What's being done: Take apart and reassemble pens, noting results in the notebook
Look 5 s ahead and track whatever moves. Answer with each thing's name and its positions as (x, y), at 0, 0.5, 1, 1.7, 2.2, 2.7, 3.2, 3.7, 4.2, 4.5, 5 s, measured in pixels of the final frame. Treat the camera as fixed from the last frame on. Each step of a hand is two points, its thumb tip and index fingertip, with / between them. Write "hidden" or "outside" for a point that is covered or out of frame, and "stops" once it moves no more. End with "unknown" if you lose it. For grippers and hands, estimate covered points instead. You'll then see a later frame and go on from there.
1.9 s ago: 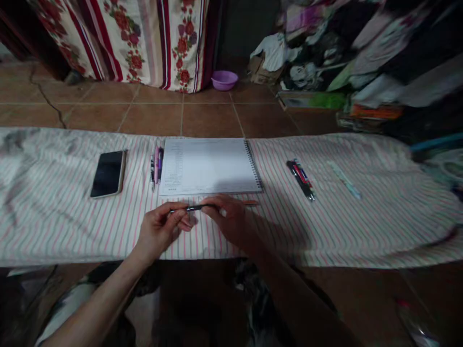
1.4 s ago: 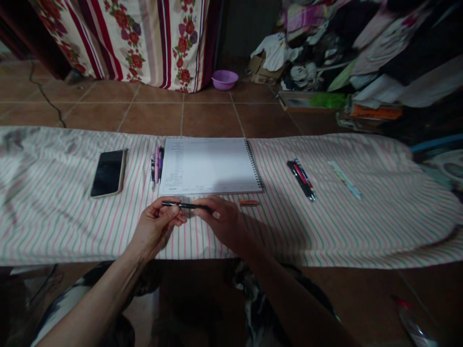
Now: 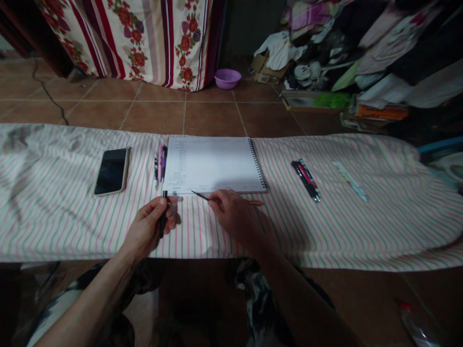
black pen barrel: (163, 215) (171, 212) (175, 211) (175, 204) (178, 206) (182, 207) (175, 207) (176, 208) (170, 204) stops
thin pen ink refill: (206, 199) (214, 190) (223, 185) (219, 188) (218, 190) (212, 192) (202, 200) (198, 205) (197, 201) stops
left hand: (171, 200)/(176, 203) (179, 200)/(184, 202) (173, 199)/(181, 193) (174, 198)/(182, 190) (176, 197)/(183, 192) (190, 198)/(192, 196) (192, 203)/(188, 199) (193, 204)/(190, 202) (188, 199)/(184, 198) stops
right hand: (212, 201)/(210, 202) (217, 195)/(216, 196) (222, 190)/(223, 192) (220, 193)/(219, 195) (219, 194)/(218, 197) (215, 198)/(212, 200) (210, 206)/(207, 203) (206, 211)/(203, 208) (208, 209)/(206, 205) stops

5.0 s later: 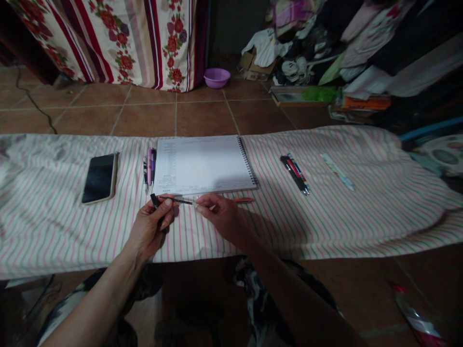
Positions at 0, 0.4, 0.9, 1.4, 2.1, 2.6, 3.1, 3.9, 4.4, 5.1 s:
black pen barrel: (157, 206) (156, 206) (158, 206) (162, 207) (162, 207) (166, 207) (174, 208) (183, 211) stops
thin pen ink refill: (187, 201) (187, 202) (189, 202) (190, 205) (191, 203) (197, 197) (216, 190) (213, 195) (207, 199) (205, 202)
left hand: (175, 201)/(172, 199) (175, 202)/(173, 198) (175, 202)/(173, 200) (181, 205)/(177, 203) (180, 204)/(176, 203) (182, 204)/(179, 199) (185, 210)/(185, 202) (190, 217)/(194, 204) stops
right hand: (199, 208)/(196, 205) (198, 209)/(195, 204) (199, 206)/(196, 207) (196, 208)/(194, 207) (198, 204)/(196, 204) (202, 196)/(201, 196) (220, 185)/(220, 190) (217, 189)/(216, 193) (211, 193)/(212, 197) (208, 197)/(208, 202)

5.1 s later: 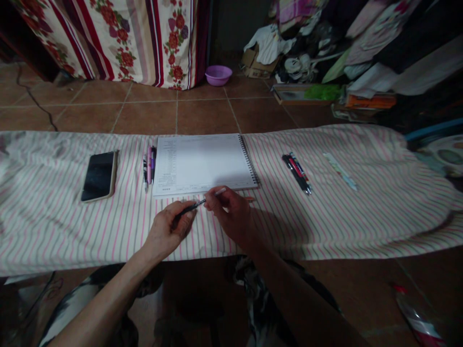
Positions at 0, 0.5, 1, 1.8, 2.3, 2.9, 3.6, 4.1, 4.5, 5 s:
right hand: (208, 196)/(208, 201) (204, 197)/(204, 201) (201, 199)/(200, 201) (200, 202)/(199, 201) (203, 198)/(201, 197) (200, 203)/(198, 198) (200, 203)/(195, 201) (202, 201)/(198, 198) (202, 202)/(197, 200) (219, 195)/(214, 190)

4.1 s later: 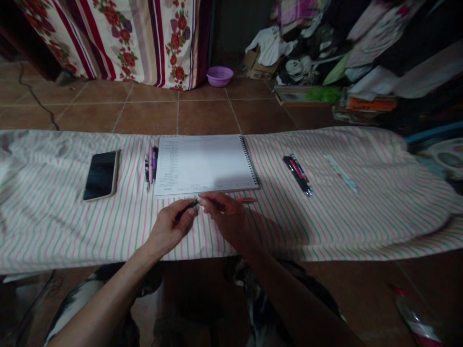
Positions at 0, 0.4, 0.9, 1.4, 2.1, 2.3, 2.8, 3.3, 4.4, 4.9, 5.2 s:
copper-colored pen barrel half: (246, 200) (246, 200) (244, 200) (243, 200) (236, 196) (228, 196) (218, 197) (216, 197) (212, 201) stops
right hand: (203, 201)/(200, 198) (204, 202)/(199, 200) (221, 195)/(216, 190) (244, 199)/(241, 196) (235, 200)/(232, 197) (228, 198)/(225, 194) (220, 198)/(217, 193) (218, 199)/(216, 194) (214, 201)/(214, 195) stops

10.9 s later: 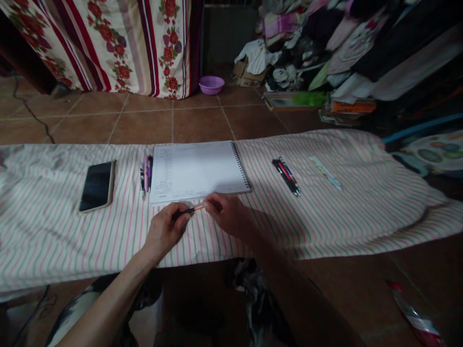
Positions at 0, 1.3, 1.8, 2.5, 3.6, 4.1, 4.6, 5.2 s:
black pen barrel: (182, 213) (182, 201) (179, 201) (178, 204) (177, 205) stops
copper-colored pen barrel half: (201, 205) (200, 192) (197, 193) (196, 195) (194, 196) (196, 199) stops
left hand: (188, 213)/(187, 212) (186, 203)/(189, 200) (183, 203)/(186, 202) (181, 206)/(184, 204) (182, 207)/(182, 206) stops
right hand: (205, 203)/(204, 206) (204, 189)/(198, 187) (199, 191)/(196, 192) (198, 194)/(197, 195) (197, 195)/(194, 192) (197, 194)/(197, 201) (197, 196)/(193, 191) (197, 197)/(197, 202)

